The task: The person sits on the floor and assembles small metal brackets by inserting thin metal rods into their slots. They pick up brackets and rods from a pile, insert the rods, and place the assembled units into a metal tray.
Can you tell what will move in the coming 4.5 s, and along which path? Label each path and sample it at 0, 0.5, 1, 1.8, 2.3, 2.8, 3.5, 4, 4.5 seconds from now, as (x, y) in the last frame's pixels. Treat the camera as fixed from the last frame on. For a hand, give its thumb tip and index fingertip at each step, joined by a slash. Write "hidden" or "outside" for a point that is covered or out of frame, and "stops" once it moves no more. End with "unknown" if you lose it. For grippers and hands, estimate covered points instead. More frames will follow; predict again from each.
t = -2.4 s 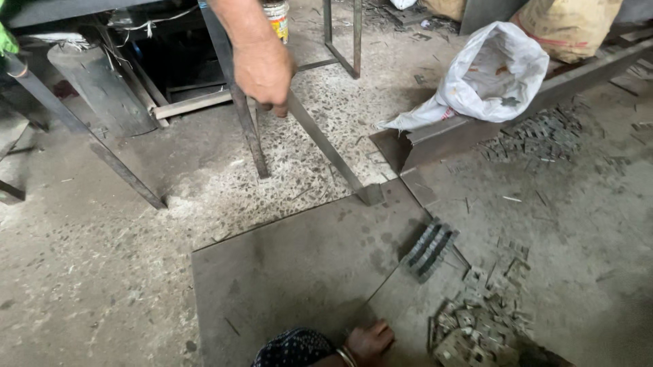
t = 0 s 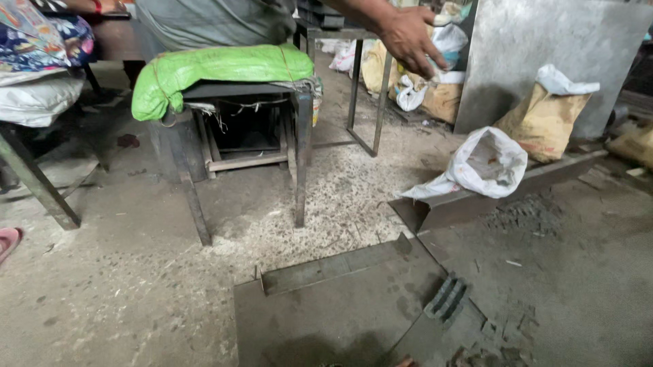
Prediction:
empty long metal tray: (335, 267) (335, 267) (335, 267) (333, 274) (353, 295) (405, 279) (452, 273) stops

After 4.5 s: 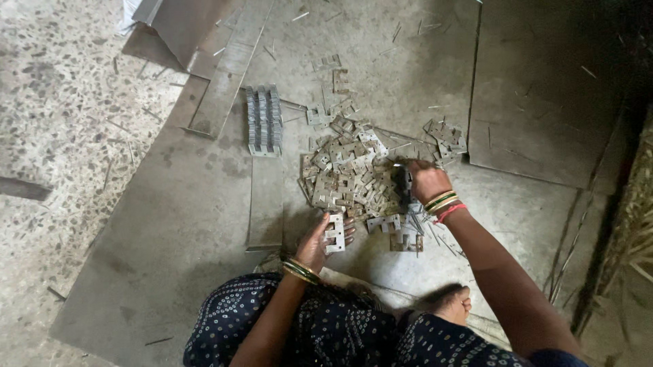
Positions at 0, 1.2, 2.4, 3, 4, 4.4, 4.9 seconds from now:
stack of metal brackets: (335, 232) (353, 228) (345, 233) (344, 236) (344, 226) (341, 228) (341, 231)
notched metal bracket: (405, 183) (387, 210) hidden hidden hidden hidden hidden
left hand: (325, 215)/(343, 216) (354, 231)/(354, 225) (348, 228)/(351, 215) (332, 215)/(350, 211) (347, 221)/(337, 202) (339, 221)/(335, 203) (331, 209)/(342, 205)
right hand: (415, 176)/(407, 162) (399, 219)/(398, 206) (427, 193)/(421, 176) (420, 191)/(413, 184) (384, 211)/(387, 205) (379, 227)/(385, 210) (403, 215)/(401, 208)

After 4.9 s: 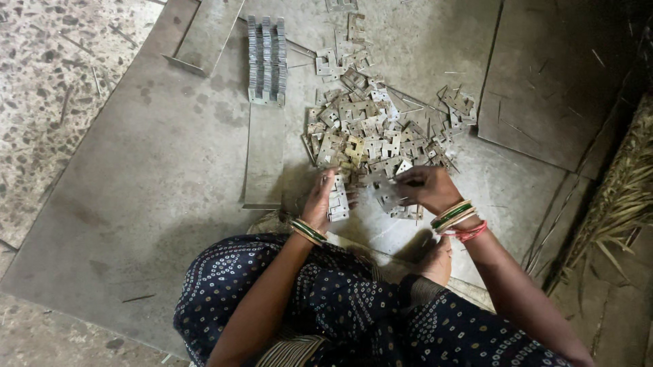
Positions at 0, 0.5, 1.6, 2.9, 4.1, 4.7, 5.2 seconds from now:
notched metal bracket: hidden (418, 178) (394, 123) hidden hidden hidden hidden
left hand: (330, 174)/(341, 170) (324, 173)/(336, 165) (321, 167)/(339, 171) (322, 163)/(341, 169) (321, 174)/(340, 176) (329, 178)/(343, 181) (343, 183)/(344, 178)
right hand: (403, 186)/(402, 178) (411, 177)/(415, 160) (415, 129)/(410, 112) (388, 170)/(393, 166) (406, 174)/(402, 165) (379, 189)/(389, 181) (387, 202)/(403, 190)

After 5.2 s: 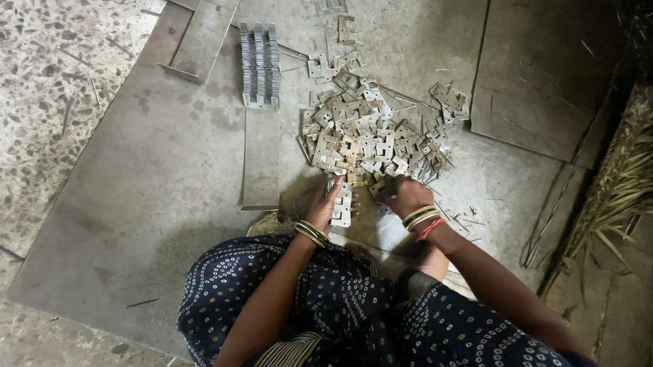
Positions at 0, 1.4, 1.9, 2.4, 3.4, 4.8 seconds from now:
left hand: (339, 181)/(341, 176) (338, 182)/(336, 177) (338, 181)/(339, 175) (338, 182)/(338, 180) (345, 182)/(359, 189) (337, 178)/(354, 187)
right hand: (383, 198)/(399, 185) (431, 165)/(426, 152) (451, 157)/(445, 149) (419, 175)/(411, 160) (403, 181)/(386, 164) (392, 183)/(380, 174)

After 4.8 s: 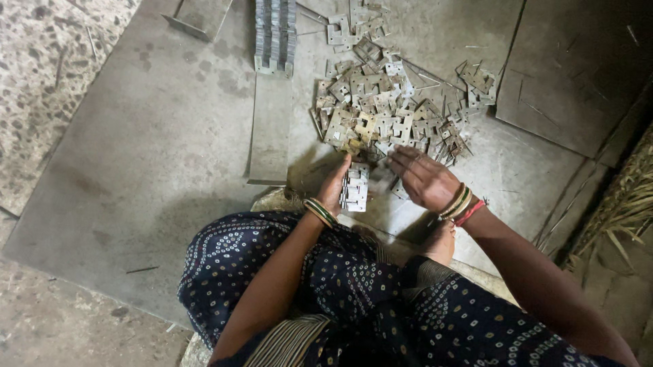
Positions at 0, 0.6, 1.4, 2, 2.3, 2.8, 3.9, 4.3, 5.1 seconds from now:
left hand: (348, 156)/(365, 167) (339, 155)/(365, 162) (343, 154)/(365, 165) (339, 155)/(363, 162) (334, 155)/(363, 159) (336, 155)/(360, 164) (342, 159)/(360, 166) stops
right hand: (406, 166)/(395, 155) (413, 162)/(411, 151) (410, 191)/(412, 177) (407, 171)/(403, 159) (418, 157)/(411, 140) (424, 156)/(425, 152) (413, 168)/(396, 150) (429, 138)/(421, 116) (423, 165)/(417, 140)

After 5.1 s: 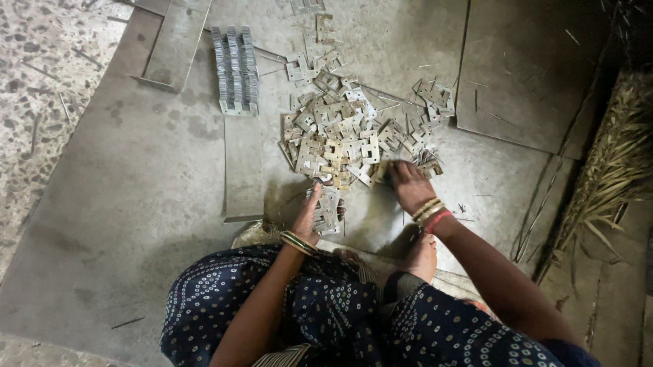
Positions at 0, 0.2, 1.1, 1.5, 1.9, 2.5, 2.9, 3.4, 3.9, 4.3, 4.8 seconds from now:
stack of metal brackets: (326, 209) (328, 209) (326, 210) (329, 212) (327, 212) (327, 214) (324, 212) (325, 211) (330, 214) (323, 222) (317, 226)
left hand: (317, 186)/(333, 189) (320, 185)/(335, 188) (329, 192)/(333, 186) (331, 195)/(334, 185) (330, 197)/(332, 190) (334, 198)/(339, 194) (327, 194)/(333, 188) (321, 192)/(331, 191) (330, 198)/(335, 192) (327, 218)/(335, 209) (313, 213)/(322, 213)
right hand: (398, 179)/(388, 156) (418, 187)/(407, 171) (414, 178)/(418, 173) (394, 179)/(393, 166) (393, 173)/(394, 163) (438, 180)/(427, 164) (436, 182)/(430, 157) (437, 189)/(441, 176) (397, 180)/(397, 178) (421, 128)/(422, 112) (420, 127)/(415, 117)

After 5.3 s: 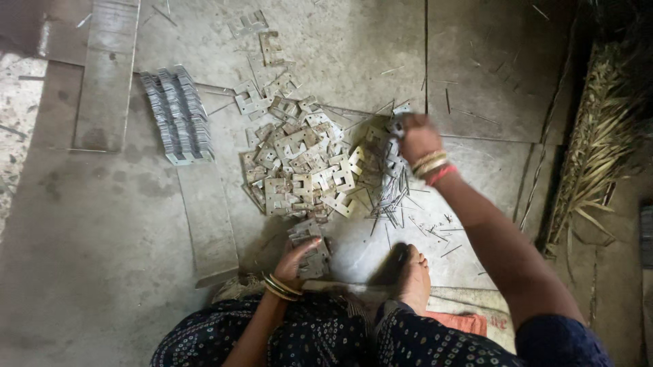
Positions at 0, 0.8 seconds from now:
stack of metal brackets: (309, 250) (318, 235)
notched metal bracket: (396, 126) (340, 197)
left hand: (317, 256)/(318, 236) (308, 222)/(324, 219)
right hand: (392, 135)/(398, 120) (357, 200)/(352, 193)

